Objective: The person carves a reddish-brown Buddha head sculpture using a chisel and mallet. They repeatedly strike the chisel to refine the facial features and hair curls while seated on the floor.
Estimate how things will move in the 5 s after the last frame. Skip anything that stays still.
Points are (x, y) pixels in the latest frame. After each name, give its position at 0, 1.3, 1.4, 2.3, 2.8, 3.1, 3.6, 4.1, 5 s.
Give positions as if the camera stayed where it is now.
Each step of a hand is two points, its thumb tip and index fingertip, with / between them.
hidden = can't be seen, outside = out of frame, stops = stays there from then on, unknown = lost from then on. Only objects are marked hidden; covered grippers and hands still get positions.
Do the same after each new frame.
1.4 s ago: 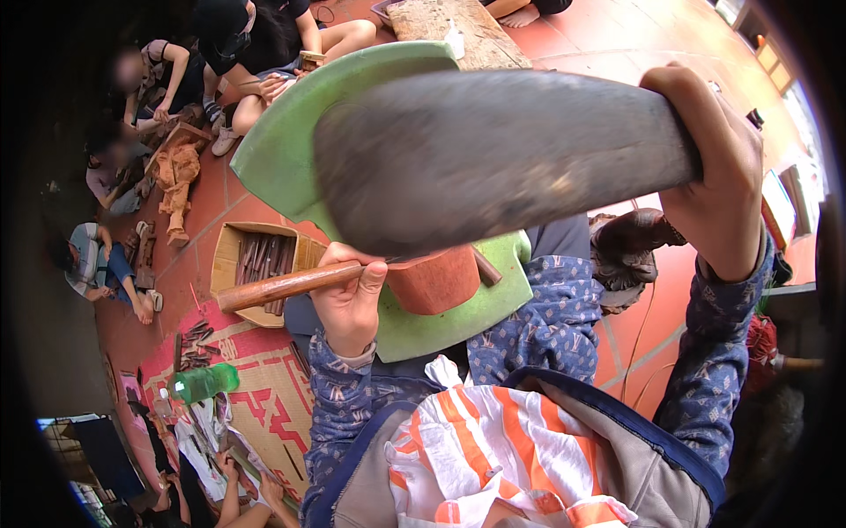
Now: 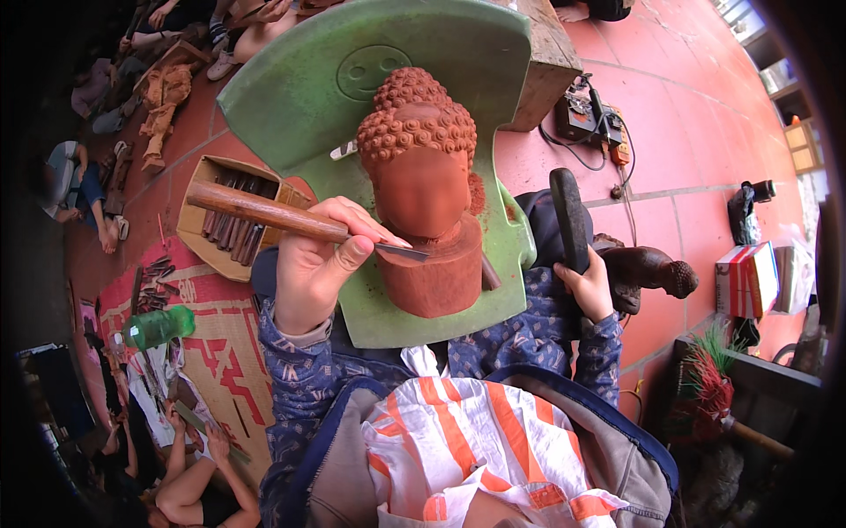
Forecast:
dark flat wooden mallet: (572, 231) (563, 225) (562, 224) (601, 192) (483, 274) (418, 278) (572, 164) (657, 156) (638, 167)
chisel with glossy brown wooden handle: (297, 222) (249, 254) (252, 245) (333, 202) (357, 187) (371, 179) (393, 167) (396, 144) (334, 177)
left hand: (375, 239)/(373, 238) (295, 231)/(288, 224) (309, 223)/(297, 217) (424, 181)/(403, 176) (383, 189)/(378, 172) (404, 194)/(402, 176) (429, 167)/(414, 164) (431, 158)/(422, 156) (396, 181)/(384, 181)
right hand: (557, 266)/(564, 254) (555, 261)/(560, 251) (554, 260)/(559, 250) (585, 248)/(596, 219) (602, 231)/(568, 135) (576, 200)/(500, 119) (629, 209)/(591, 131) (711, 246)/(726, 187) (712, 246)/(725, 193)

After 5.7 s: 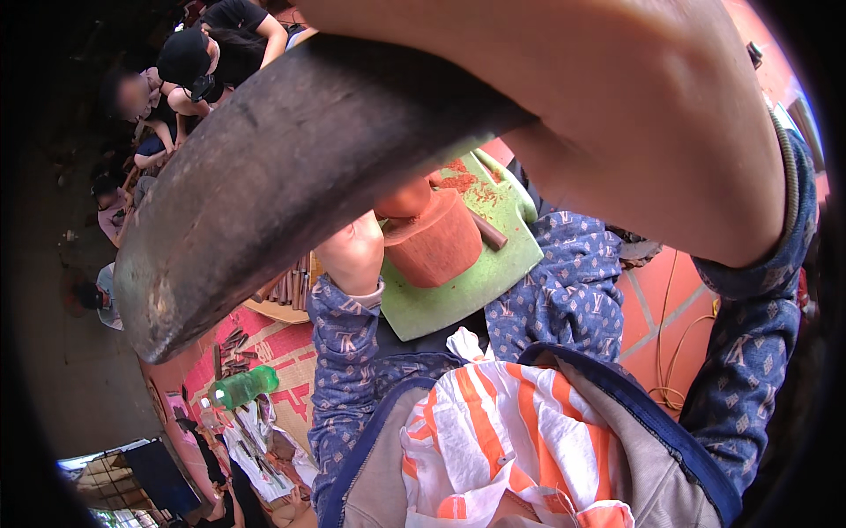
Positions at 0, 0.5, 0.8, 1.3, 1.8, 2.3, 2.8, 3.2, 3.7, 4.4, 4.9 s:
dark flat wooden mallet: (357, 139) (317, 160) (305, 173) (322, 176) (327, 78) (373, 105) (552, 10) (595, 157) (582, 173) (579, 161) (589, 144)
chisel with glossy brown wooden handle: hidden hidden hidden hidden (328, 185) (281, 226) (235, 272) (236, 405) (279, 466) (279, 385) (349, 325)
left hand: (361, 185)/(343, 175) (367, 175)/(359, 162) (365, 182)/(357, 168) (373, 176)/(365, 161) (378, 168)/(366, 171) (380, 162)/(368, 168) (273, 232)/(254, 229) (250, 471)/(244, 467) outside (283, 383)/(292, 378) (363, 328)/(353, 332)
right hand: (484, 100)/(368, 75) (434, 89)/(327, 84) (437, 84)/(328, 81) (438, 96)/(332, 96) (450, 66)/(341, 62) (489, 53)/(371, 35) (626, 67)/(605, 6) (588, 203)/(589, 182) (582, 214)/(583, 196) (590, 194)/(595, 191) (600, 185)/(606, 182)

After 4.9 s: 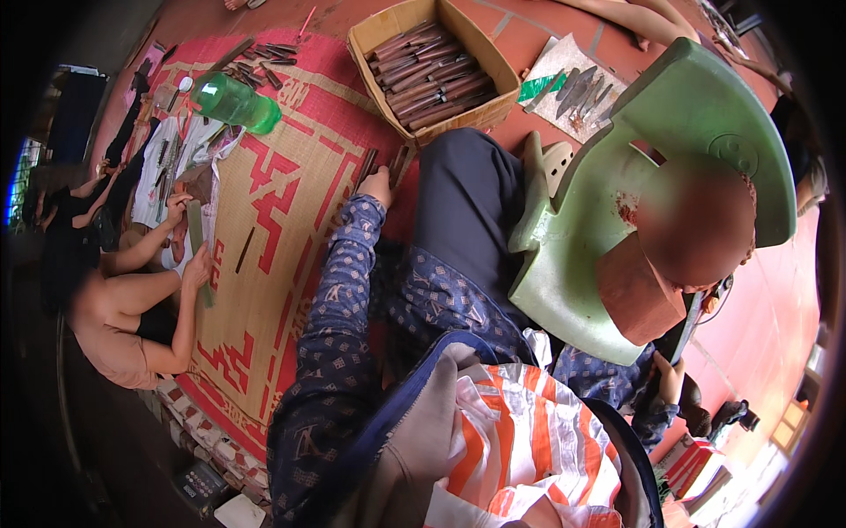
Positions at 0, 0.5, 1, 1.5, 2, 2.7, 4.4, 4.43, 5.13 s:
dark flat wooden mallet: (682, 333) (678, 346) (678, 345) (671, 322) (667, 319) (673, 319) (767, 356) (771, 362) (806, 383)
chisel with dark reddish handle and metal ferrule: hidden hidden hidden (434, 71) (484, 33) (679, 156) (705, 168) (707, 172) (738, 236)
left hand: (399, 187)/(384, 177) (365, 132)/(356, 146) (422, 103)/(419, 98) (421, 96)/(424, 93) (517, 87)/(501, 71) (678, 219)/(666, 209) (715, 223)/(732, 209) (718, 228)/(735, 215) (736, 256)/(734, 247)
right hand: (657, 353)/(660, 355) (658, 355)/(658, 356) (659, 351)/(657, 357) (654, 345)/(653, 351) (648, 342)/(646, 345) (655, 341)/(654, 345) (747, 391)/(766, 388) (750, 393)/(771, 391) unknown

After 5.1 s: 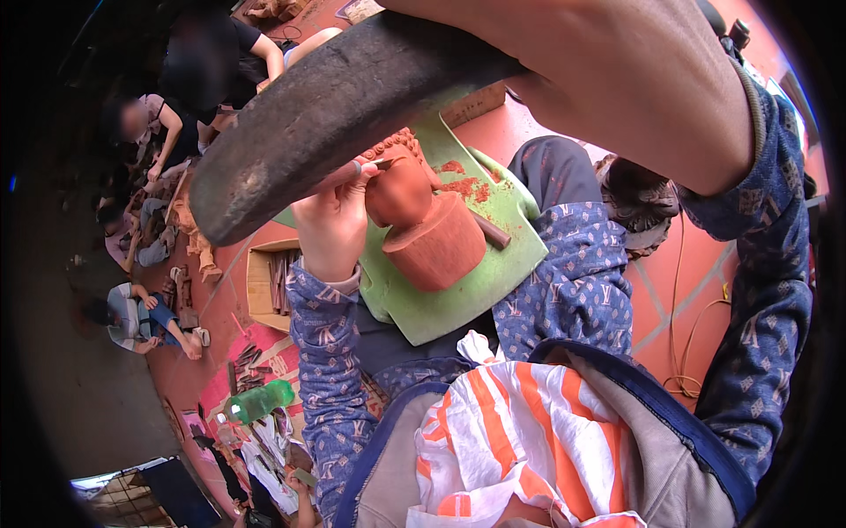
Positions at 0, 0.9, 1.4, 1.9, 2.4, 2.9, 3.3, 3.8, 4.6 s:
dark flat wooden mallet: (377, 82) (378, 69) (420, 55) (415, 64) (414, 42) (439, 43) (393, 29) (426, 43) (404, 28)
chisel with dark reddish handle and metal ferrule: (344, 173) (339, 164) (338, 163) (344, 168) (342, 157) (351, 143) (334, 165) (356, 155) (343, 142)
left hand: (372, 164)/(362, 168) (376, 160)/(365, 162) (376, 158)/(363, 162) (378, 163)/(367, 163) (380, 156)/(368, 156) (375, 153)/(364, 150) (376, 161)/(364, 163) (387, 156)/(373, 160) (374, 155)/(364, 153)
right hand: (480, 33)/(439, 1) (485, 38)/outside (546, 35)/outside (538, 45)/outside (540, 40)/outside (546, 38)/outside (576, 34)/outside (577, 38)/outside (583, 37)/outside

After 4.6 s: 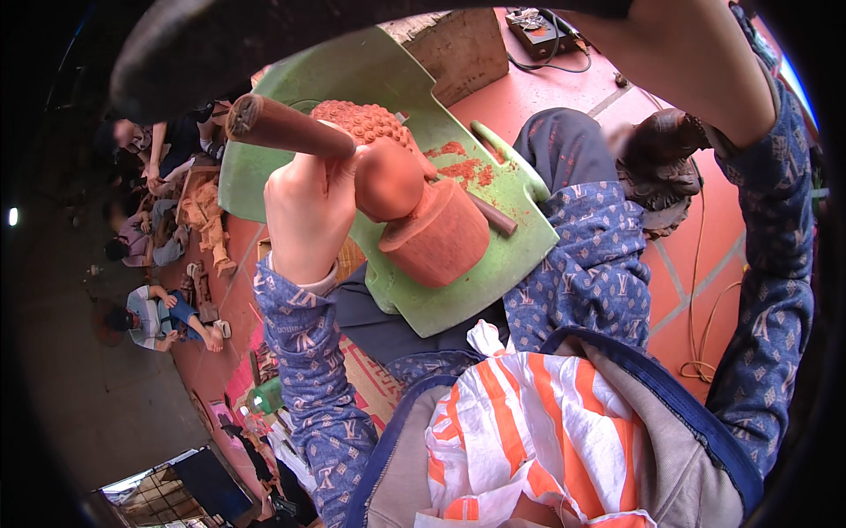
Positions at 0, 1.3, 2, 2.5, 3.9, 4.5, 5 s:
dark flat wooden mallet: (344, 13) (394, 58) (351, 81) (382, 69) (387, 20) (405, 35) outside
chisel with dark reddish handle and metal ferrule: (321, 140) (298, 210) (325, 197) hidden (304, 162) (327, 155) (314, 135)
left hand: (355, 149)/(344, 148) (344, 173)/(331, 170) (346, 165)/(337, 166) (353, 159)/(339, 160) (355, 152)/(339, 156) (359, 148)/(345, 152) (356, 141)/(341, 140)
right hand: outside (583, 24)/outside (554, 21)/outside (581, 21)/outside outside (586, 3)/outside outside

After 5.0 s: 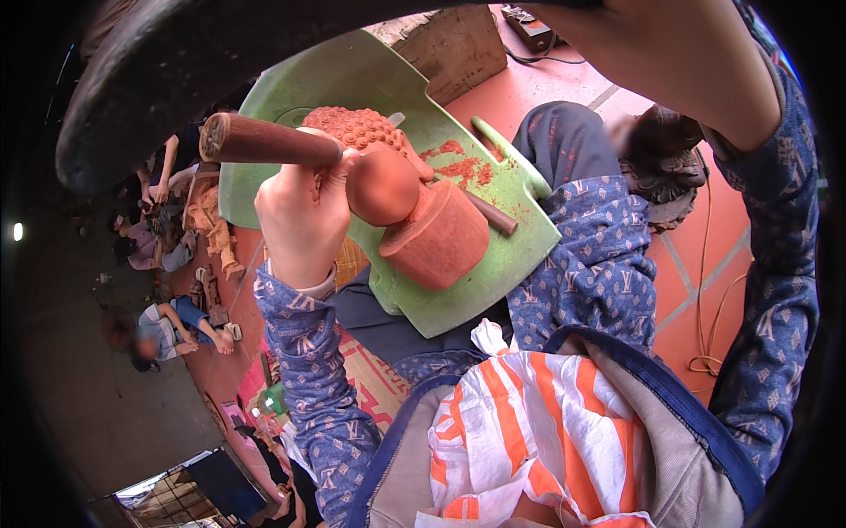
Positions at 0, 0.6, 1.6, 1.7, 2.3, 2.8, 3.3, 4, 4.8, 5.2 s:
dark flat wooden mallet: (317, 18) (588, 6) (605, 10) (605, 11) (433, 13) (358, 35) (386, 21) (395, 18) (597, 13) (600, 17)
chisel with dark reddish handle and metal ferrule: (307, 148) (319, 124) (213, 161) (207, 173) (295, 168) (319, 154) (294, 140) (321, 134) (336, 101) (357, 88)
left hand: (349, 151)/(334, 151) (352, 146)/(339, 137) (266, 147)/(258, 146) (258, 153)/(251, 152) (348, 158)/(336, 158) (350, 154)/(341, 152) (337, 144)/(326, 139) (353, 146)/(340, 138) (361, 137)/(351, 114) (367, 129)/(363, 103)
right hand: outside outside (574, 13)/outside (572, 13)/outside (574, 18)/outside outside (573, 3)/outside (574, 11)/outside (566, 5)/outside (565, 14)/outside

